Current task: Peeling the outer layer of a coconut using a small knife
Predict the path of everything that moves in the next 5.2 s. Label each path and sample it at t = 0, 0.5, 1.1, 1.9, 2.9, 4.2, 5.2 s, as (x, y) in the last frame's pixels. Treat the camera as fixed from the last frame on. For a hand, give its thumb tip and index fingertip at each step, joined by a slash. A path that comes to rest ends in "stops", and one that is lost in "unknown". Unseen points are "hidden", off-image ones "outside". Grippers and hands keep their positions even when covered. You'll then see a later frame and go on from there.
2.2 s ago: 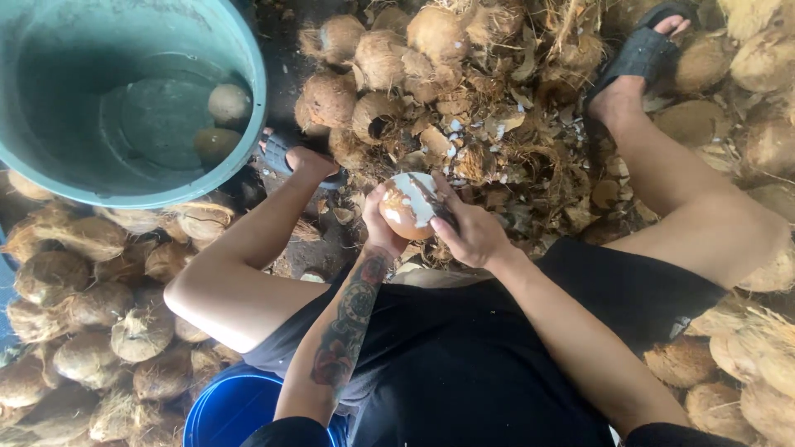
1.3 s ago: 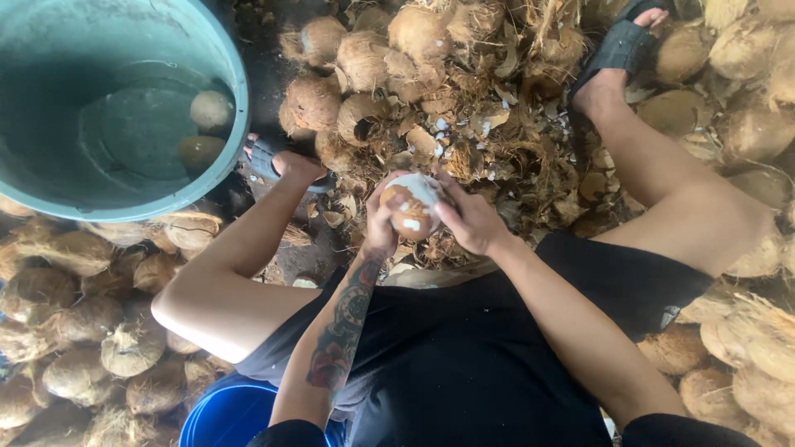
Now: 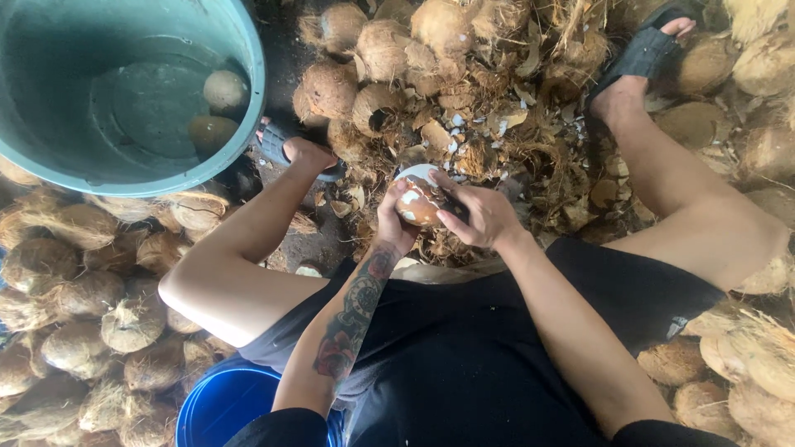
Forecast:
small knife: (442, 199) (461, 182) (462, 183) (437, 201) (435, 196) (437, 191) (446, 194)
left hand: (404, 180)/(417, 183) (394, 175)/(414, 170) (391, 182)/(419, 178) (395, 181)/(415, 173) (400, 182)/(413, 173) (392, 186)/(403, 162) (396, 183)/(417, 168)
right hand: (439, 214)/(434, 180) (450, 204)/(451, 197) (451, 195)/(440, 179) (434, 217)/(439, 221) (441, 212)/(429, 174) (445, 210)/(429, 174) (439, 206)/(436, 201)

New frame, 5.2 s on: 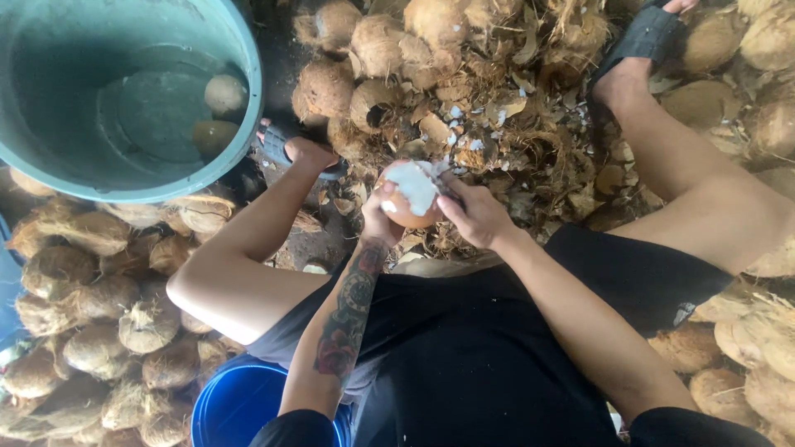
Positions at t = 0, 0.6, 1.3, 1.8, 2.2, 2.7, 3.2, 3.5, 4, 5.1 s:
small knife: (440, 186) (436, 196) (431, 193) (423, 204) (432, 195) (500, 157) (434, 199) (486, 165) (437, 194) (453, 191)
left hand: (390, 178)/(412, 162) (393, 178)/(407, 175) (406, 180)/(391, 168) (386, 171)/(398, 167) (399, 170)/(407, 167) (380, 172)/(396, 160) (402, 172)/(404, 166) (392, 185)/(404, 162) (411, 185)/(398, 161) (395, 184)/(407, 161)
right hand: (433, 199)/(431, 194) (428, 209)/(432, 213) (433, 204)/(447, 210) (416, 224)/(428, 225) (429, 213)/(441, 213) (503, 158)/(499, 177) (429, 215)/(447, 218) (480, 165)/(471, 180) (433, 214)/(450, 214) (449, 208)/(458, 218)

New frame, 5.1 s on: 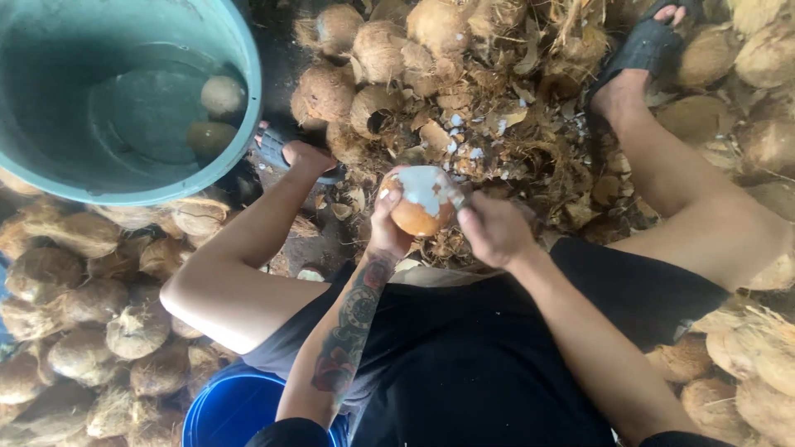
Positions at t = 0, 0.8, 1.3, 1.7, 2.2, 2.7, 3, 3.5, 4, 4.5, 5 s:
partly peeled white and brown coconut: (420, 200) (405, 202) (418, 200) (405, 198) (417, 201) (410, 206) (415, 204) (411, 213) (416, 208) (406, 215) (409, 210)
small knife: (456, 199) (491, 178) (431, 217) (482, 170) (432, 209) (496, 165) (428, 210) (485, 169) (436, 208) (464, 189) (435, 208)
left hand: (399, 191)/(411, 167) (364, 201)/(394, 160) (387, 179)/(416, 170) (367, 187)/(397, 172) (386, 184)/(410, 176) (368, 191)/(409, 173) (381, 186)/(406, 177) (371, 192)/(408, 173) (388, 191)/(415, 178) (365, 194)/(405, 170) (370, 191)/(406, 175)
right hand: (453, 216)/(460, 226) (497, 185)/(486, 199) (434, 242)/(446, 241) (482, 178)/(473, 182) (432, 231)/(440, 232) (498, 169)/(490, 171) (432, 236)/(442, 229) (478, 179)/(468, 189) (440, 233)/(452, 234) (460, 195)/(464, 207) (437, 231)/(446, 226)

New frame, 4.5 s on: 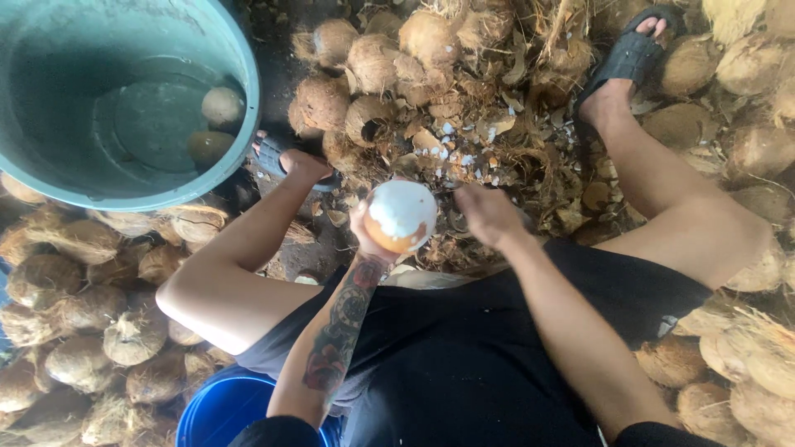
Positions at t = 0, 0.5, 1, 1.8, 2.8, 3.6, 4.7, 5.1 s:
partly peeled white and brown coconut: (400, 216) (403, 211) (414, 198) (396, 198) (421, 197) (412, 200) (403, 207) (411, 197)
small knife: (457, 191) (427, 209) (427, 208) (481, 171) (438, 201) (428, 197) (471, 184) (423, 209)
left hand: (360, 196)/(399, 173) (364, 194)/(400, 178) (387, 179)/(408, 165) (351, 183)/(426, 173) (416, 190)/(405, 173) (402, 190)/(403, 173) (370, 199)/(400, 166) (395, 187)/(400, 172)
right hand: (452, 196)/(457, 209) (429, 230)/(439, 227) (426, 233)/(437, 232) (475, 177)/(467, 192) (435, 220)/(452, 219) (429, 214)/(438, 224) (467, 188)/(466, 199) (414, 226)/(432, 229)

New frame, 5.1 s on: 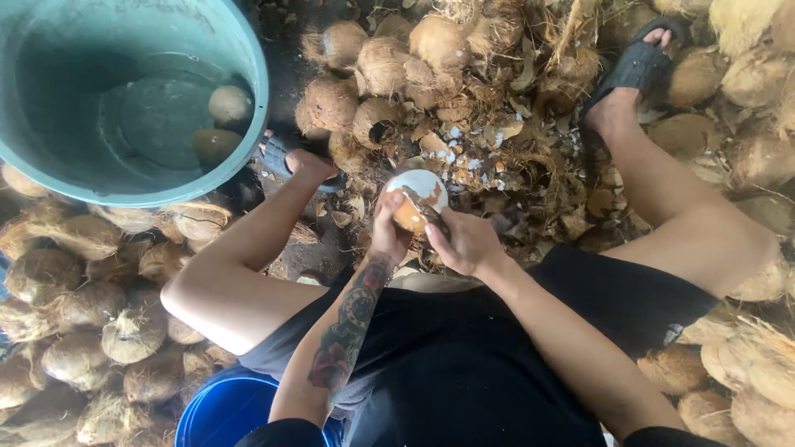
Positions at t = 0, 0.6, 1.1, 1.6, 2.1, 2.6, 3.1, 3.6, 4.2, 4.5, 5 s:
small knife: (429, 214) (497, 172) (435, 210) (480, 181) (430, 207) (497, 172) (444, 192) (437, 206) (495, 182) (438, 210) (448, 209)
left hand: (402, 190)/(405, 175) (374, 186)/(402, 176) (401, 181)/(418, 184) (383, 191)/(410, 180) (402, 190)/(406, 182) (381, 192)/(407, 178) (391, 187)/(416, 178) (398, 192)/(414, 182) (382, 187)/(409, 171) (393, 192)/(417, 183) (396, 197)/(420, 184)
right hand: (420, 230)/(436, 234) (494, 188)/(486, 197) (432, 229)/(450, 232) (478, 182)/(476, 209) (430, 228)/(445, 234) (493, 185)/(488, 188) (442, 210)/(453, 227) (437, 227)/(452, 233) (486, 200)/(486, 215) (438, 236)/(454, 239) (448, 226)/(466, 234)

